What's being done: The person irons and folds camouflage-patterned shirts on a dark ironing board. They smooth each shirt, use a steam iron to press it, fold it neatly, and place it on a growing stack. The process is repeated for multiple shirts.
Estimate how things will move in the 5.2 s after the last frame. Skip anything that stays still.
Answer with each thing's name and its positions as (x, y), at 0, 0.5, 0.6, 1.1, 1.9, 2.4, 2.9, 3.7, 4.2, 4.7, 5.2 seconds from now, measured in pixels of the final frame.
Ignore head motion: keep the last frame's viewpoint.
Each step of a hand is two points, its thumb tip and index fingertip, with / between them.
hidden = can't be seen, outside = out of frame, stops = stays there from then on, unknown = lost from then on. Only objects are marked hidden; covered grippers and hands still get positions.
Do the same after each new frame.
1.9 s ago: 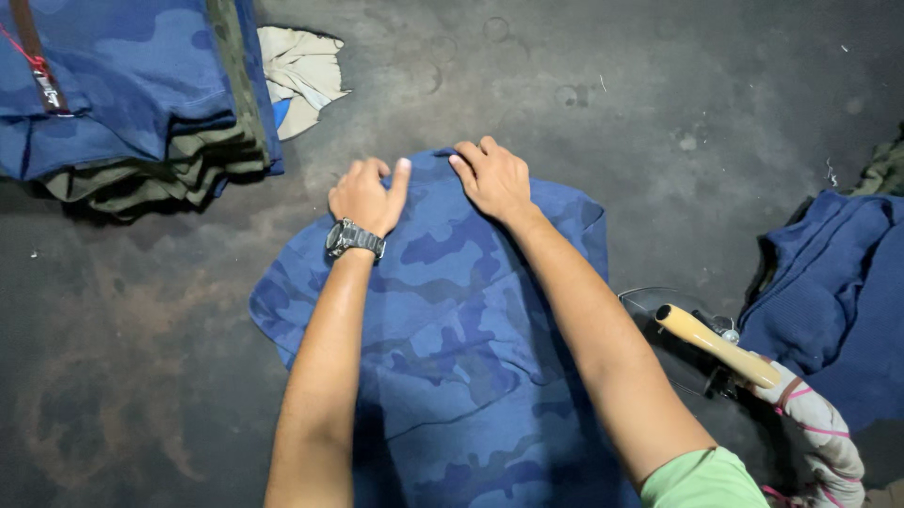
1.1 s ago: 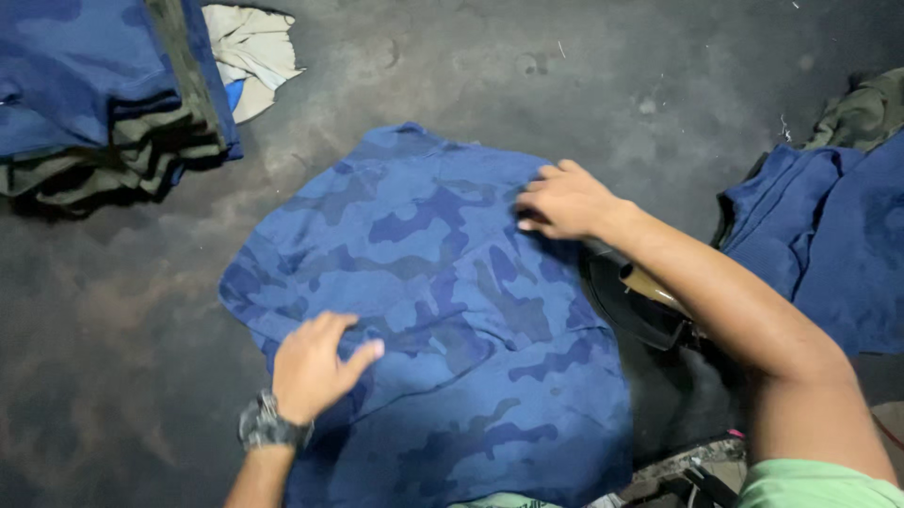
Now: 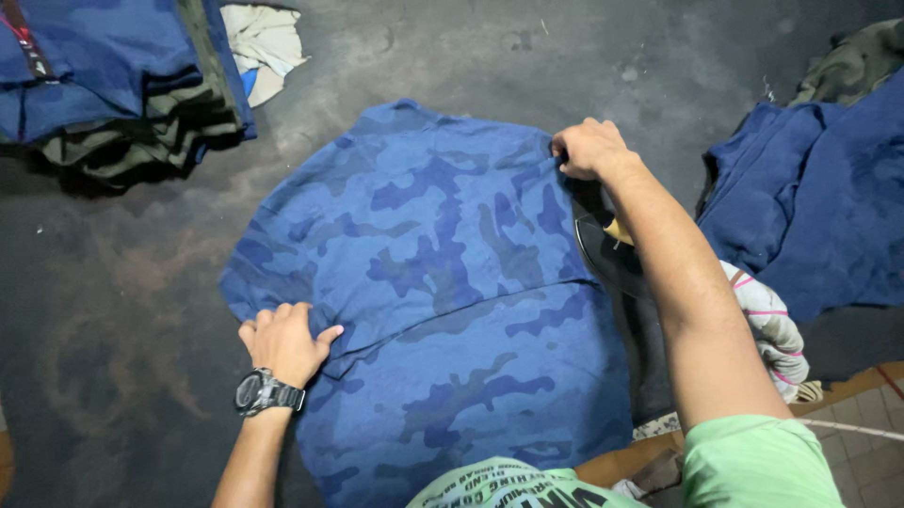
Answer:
blue camouflage zip-neck shirt: (445, 296) (432, 299) (432, 302) (417, 301) (433, 327) (430, 339) (422, 324) (415, 298) (412, 301) (427, 318) (417, 340)
left hand: (336, 329)/(306, 307) (243, 283)/(229, 275) (249, 275)/(229, 267) (253, 281)/(216, 253) (366, 311)/(355, 308) (261, 340)/(260, 330) (305, 328)/(275, 307) (313, 249)/(303, 254) (296, 321)/(258, 303) (218, 329)/(202, 313) (198, 324)/(176, 309)
right hand: (564, 168)/(556, 155) (564, 168)/(555, 158) (565, 163)/(554, 156) (546, 288)/(536, 268) (393, 223)/(394, 225) (412, 226)/(415, 210) (361, 273)/(379, 234) (522, 273)/(528, 247) (489, 251)/(515, 209) (439, 359)/(448, 323) (473, 379)/(479, 345)

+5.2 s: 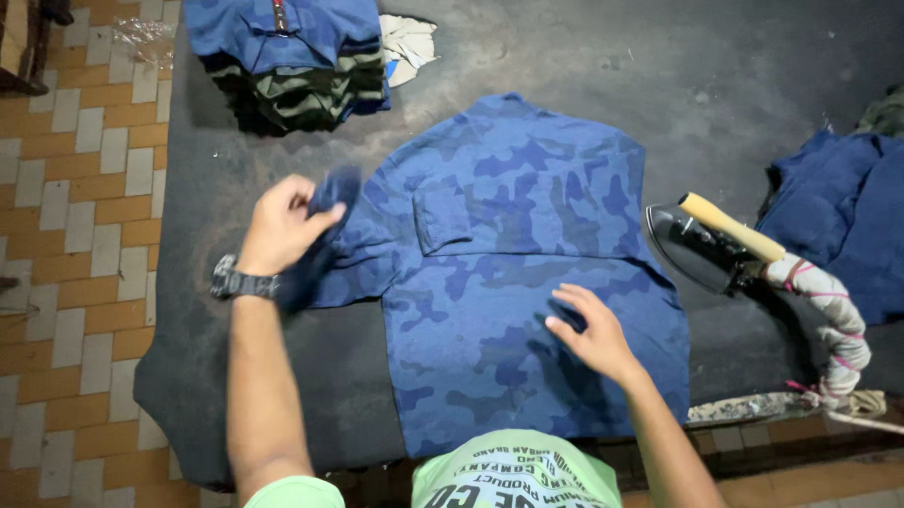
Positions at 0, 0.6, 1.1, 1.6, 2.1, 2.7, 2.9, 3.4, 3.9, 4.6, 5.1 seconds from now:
blue camouflage zip-neck shirt: (516, 268) (516, 279) (510, 267) (514, 260) (513, 264) (510, 271) (511, 268) (514, 269) (534, 270) (519, 279) (497, 273)
left hand: (346, 228)/(331, 215) (396, 213)/(392, 201) (370, 199)/(363, 192) (391, 216)/(387, 201) (387, 297)/(390, 278) (388, 302)/(392, 283) (388, 302)/(392, 280) (394, 296)/(398, 280) (641, 235)/(624, 228) (567, 196)/(558, 208) (574, 216)/(559, 196)
right hand: (555, 322)/(560, 294) (668, 295)/(631, 265) (626, 206)/(633, 200) (587, 225)/(586, 194) (583, 219)/(583, 186) (574, 225)/(576, 187) (559, 228)/(574, 189) (643, 299)/(660, 281) (688, 398)/(694, 404) (622, 470)/(621, 446) (614, 417)/(624, 415)

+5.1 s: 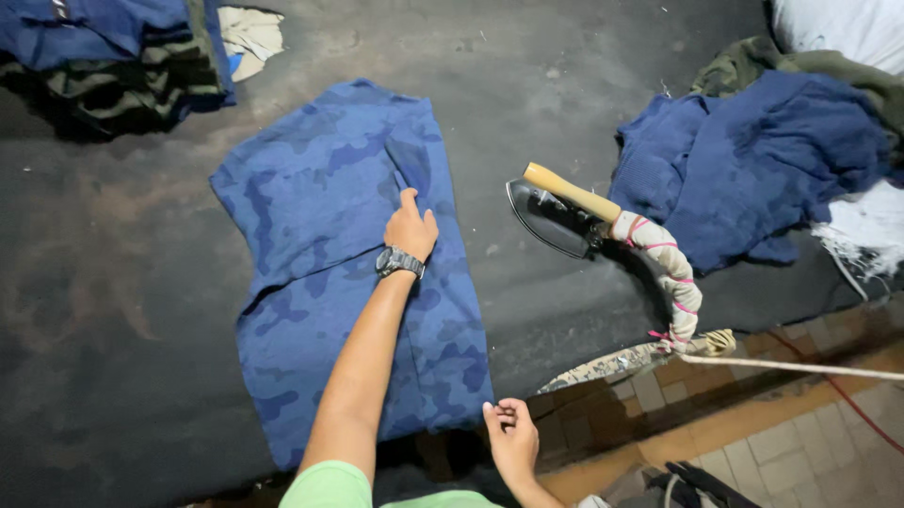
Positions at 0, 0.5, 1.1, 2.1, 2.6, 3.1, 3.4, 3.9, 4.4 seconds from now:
blue camouflage zip-neck shirt: (353, 275) (353, 270) (359, 278) (370, 268) (369, 276) (388, 273) (381, 271) (381, 265) (383, 263)
left hand: (428, 210)/(412, 191) (442, 208)/(426, 179) (421, 180)/(404, 184) (409, 184)/(395, 160) (301, 413)/(273, 408) (320, 384)/(320, 399) (282, 230)/(271, 244) (352, 210)/(333, 200) (330, 161)/(302, 135)
right hand: (485, 409)/(497, 406) (503, 413)/(511, 415) (484, 391)/(492, 391) (417, 162)/(431, 134) (439, 407)/(441, 394) (337, 457)/(350, 431) (353, 439)/(363, 441) (417, 433)/(410, 426) (411, 425)/(411, 426)

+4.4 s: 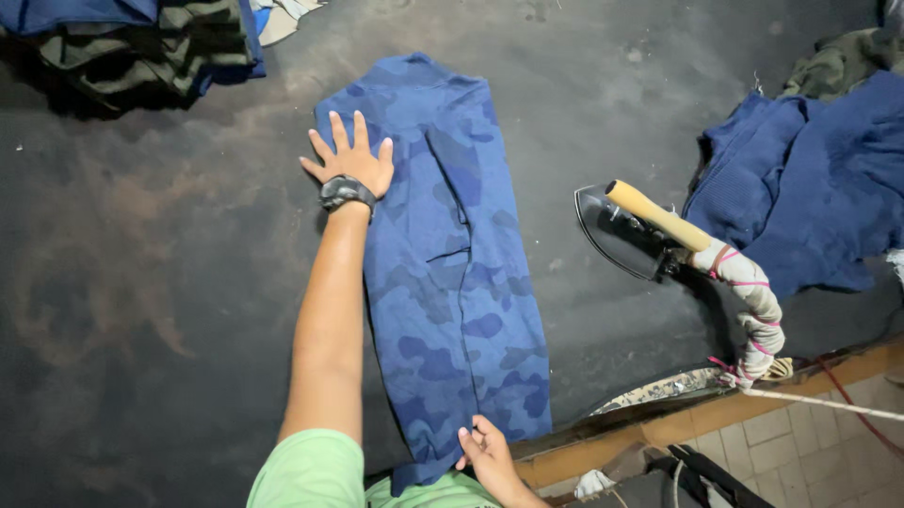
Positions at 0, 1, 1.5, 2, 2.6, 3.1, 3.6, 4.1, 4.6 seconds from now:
blue camouflage zip-neck shirt: (441, 261) (467, 294) (460, 304) (470, 348) (496, 423) (460, 327) (463, 334) (429, 249) (432, 215)
left hand: (389, 142)/(355, 108) (444, 469)/(416, 446) (426, 441)/(413, 434) (423, 493)/(405, 492) outside (417, 420)/(413, 428) (426, 495)/(423, 481) (367, 301)/(366, 301) (363, 183)/(346, 176)
right hand: (460, 431)/(459, 431) (457, 423)/(458, 415) (529, 410)/(536, 402) (536, 420)/(543, 418) (578, 481)/(566, 478) (548, 384)/(550, 380) (579, 446)/(562, 426) (585, 239)/(580, 240) (506, 143)/(508, 155)

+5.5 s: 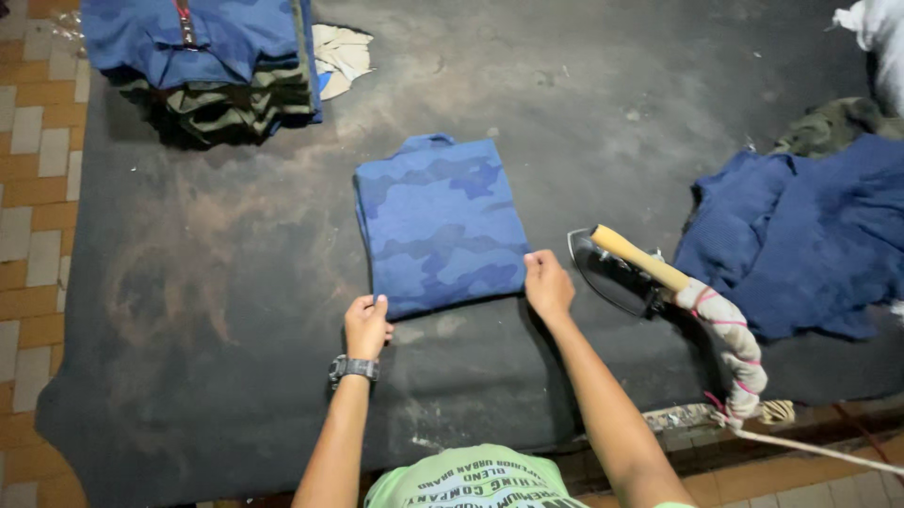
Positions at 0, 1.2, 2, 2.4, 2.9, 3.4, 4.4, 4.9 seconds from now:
blue camouflage zip-neck shirt: (442, 229) (457, 264) (446, 266) (440, 280) (440, 280) (440, 280) (440, 280) (450, 274)
black steam iron with wooden handle: (626, 271) (626, 271) (611, 281) (487, 225) (393, 240) (426, 350) (539, 279) (606, 216)
left hand: (383, 299)/(381, 302) (371, 213)/(365, 219) (400, 324)/(391, 325) (421, 357)/(420, 368) (418, 364)/(425, 367) (410, 373)/(409, 373) (363, 289)/(346, 279) (373, 227)/(369, 245)
right hand: (530, 256)/(535, 259) (509, 181)/(514, 186) (634, 286)/(647, 271) (522, 219)/(526, 197) (411, 235)/(421, 208) (450, 339)/(445, 309) (563, 294)/(572, 271) (490, 200)/(508, 201)

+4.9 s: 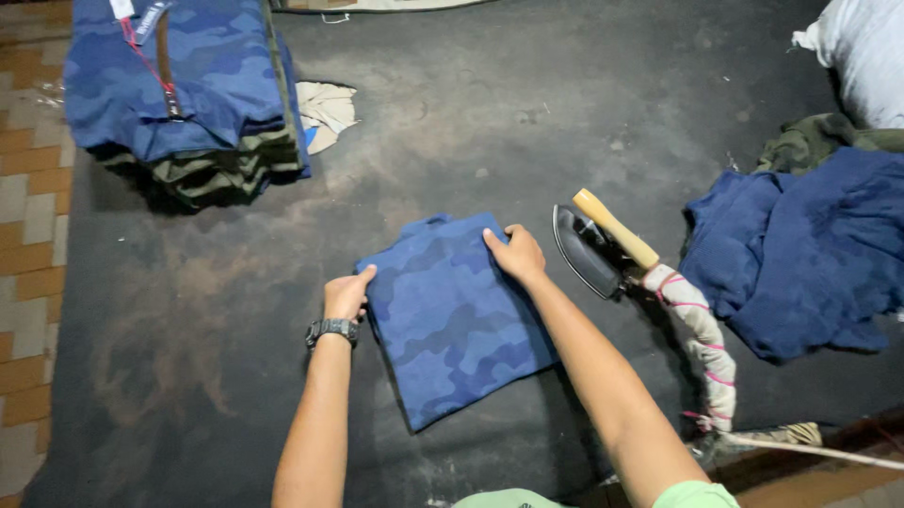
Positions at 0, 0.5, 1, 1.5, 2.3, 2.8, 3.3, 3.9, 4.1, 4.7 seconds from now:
blue camouflage zip-neck shirt: (455, 315) (431, 257) (431, 282) (442, 281) (446, 284) (444, 283) (433, 281) (422, 300) stops
black steam iron with wooden handle: (600, 247) (600, 247) (600, 247) (600, 247) (600, 247) (600, 247) (600, 247) (573, 278) (531, 270) (410, 232)
left hand: (373, 269)/(370, 286) (333, 347)/(333, 326) (393, 361)/(380, 355) (394, 298)/(378, 306) (396, 312)/(394, 309) (422, 359)/(394, 346) (459, 351)/(441, 314) (382, 314)/(369, 306) (364, 254)/(345, 256) (353, 247)/(346, 256)
right hand: (489, 234)/(506, 232) (554, 267)/(556, 246) (518, 301)/(528, 289) (493, 261)/(516, 251) (497, 260)/(499, 261) (510, 298)/(528, 272) (476, 316)/(477, 275) (599, 274)/(609, 257) (561, 262)/(576, 248) (441, 237)/(452, 213)

